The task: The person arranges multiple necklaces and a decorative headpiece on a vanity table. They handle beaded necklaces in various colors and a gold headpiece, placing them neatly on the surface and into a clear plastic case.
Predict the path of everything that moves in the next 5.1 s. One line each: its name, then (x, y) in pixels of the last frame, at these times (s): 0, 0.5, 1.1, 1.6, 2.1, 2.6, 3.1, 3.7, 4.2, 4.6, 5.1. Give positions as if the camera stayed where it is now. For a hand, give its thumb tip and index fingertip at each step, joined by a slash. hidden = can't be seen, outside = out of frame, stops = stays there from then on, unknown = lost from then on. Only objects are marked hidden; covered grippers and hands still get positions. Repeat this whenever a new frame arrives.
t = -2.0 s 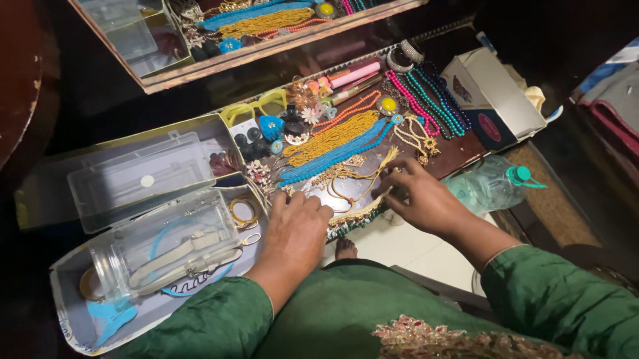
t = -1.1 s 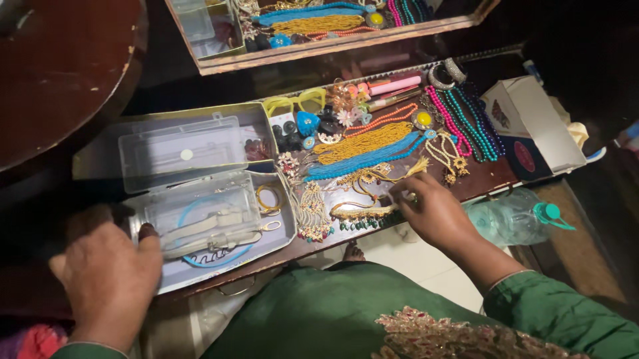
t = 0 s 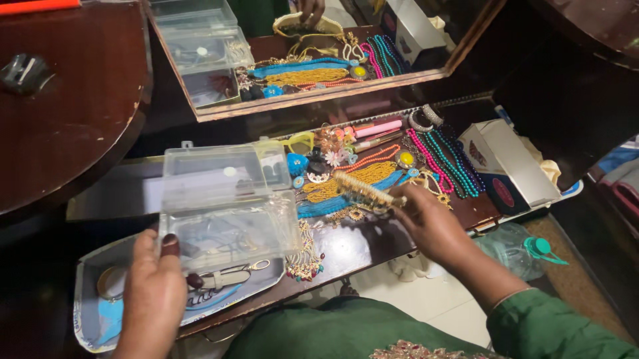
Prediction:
clear plastic hinged case: (228, 206) (343, 203) (363, 212) (367, 216) (365, 214) (356, 222) (358, 219) (356, 221) (354, 232) stops
gold choker necklace with green beads: (367, 192) (383, 157) (372, 233) (375, 244) (372, 249) (360, 257) (366, 258) (367, 259) (358, 268) (360, 266) (362, 264)
left hand: (169, 237)/(159, 228) (315, 224)/(304, 223) (343, 244)/(342, 241) (339, 246)/(335, 244) (340, 245)/(327, 241) (327, 245)/(311, 218) (327, 255)/(324, 216) (320, 250)/(317, 221) (318, 249)/(317, 224) (313, 252)/(311, 227) (314, 252)/(311, 228)
right hand: (393, 211)/(392, 196) (413, 183)/(416, 165) (401, 247)/(402, 234) (409, 249)/(405, 228) (398, 255)/(389, 242) (399, 263)/(385, 242) (407, 229)/(418, 194) (408, 222)/(421, 212) (404, 233)/(403, 230) (394, 225)/(406, 220) (401, 238)/(397, 228)

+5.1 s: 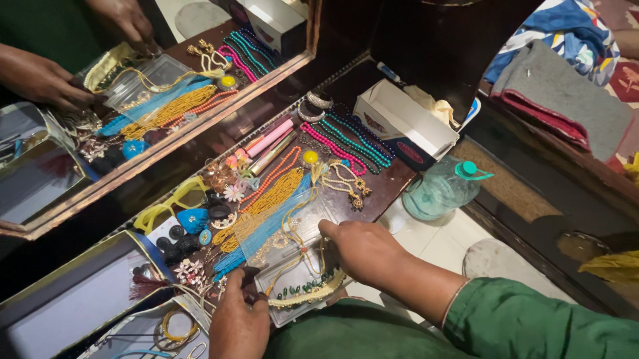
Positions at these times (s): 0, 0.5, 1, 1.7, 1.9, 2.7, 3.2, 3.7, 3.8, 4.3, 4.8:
clear plastic hinged case: (292, 255) (292, 255) (300, 255) (305, 261) (302, 261) (297, 259) (296, 256) (291, 253) (288, 247) stops
gold choker necklace with green beads: (310, 292) (313, 293) (317, 292) (319, 298) (319, 298) (315, 292) (316, 291) (312, 283) (312, 282) (316, 270) (311, 273)
right hand: (338, 247)/(331, 236) (336, 244)/(337, 236) (333, 230)/(339, 230) (336, 250)/(330, 239) (337, 249)/(332, 241) (341, 242)/(332, 228) (338, 236)/(333, 234) (339, 232)/(337, 222) (339, 234)/(336, 228) (341, 221)/(333, 205) (332, 231)/(332, 222)

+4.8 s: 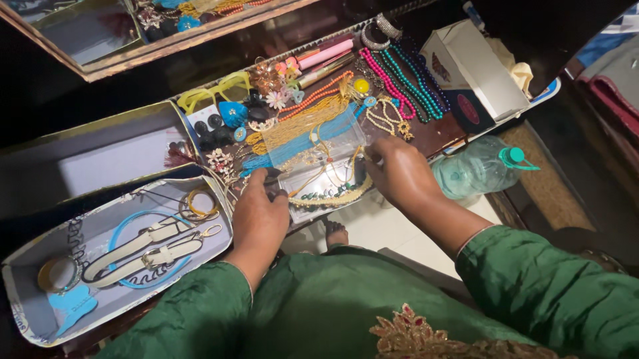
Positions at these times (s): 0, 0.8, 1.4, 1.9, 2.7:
left hand: (281, 194)/(271, 174) (289, 197)/(279, 181) (305, 189)/(287, 192) (307, 194)/(292, 200) (307, 199)/(296, 208)
right hand: (368, 165)/(371, 156) (372, 162)/(381, 155) (367, 177)/(372, 170) (357, 189)/(374, 200) (349, 186)/(361, 203)

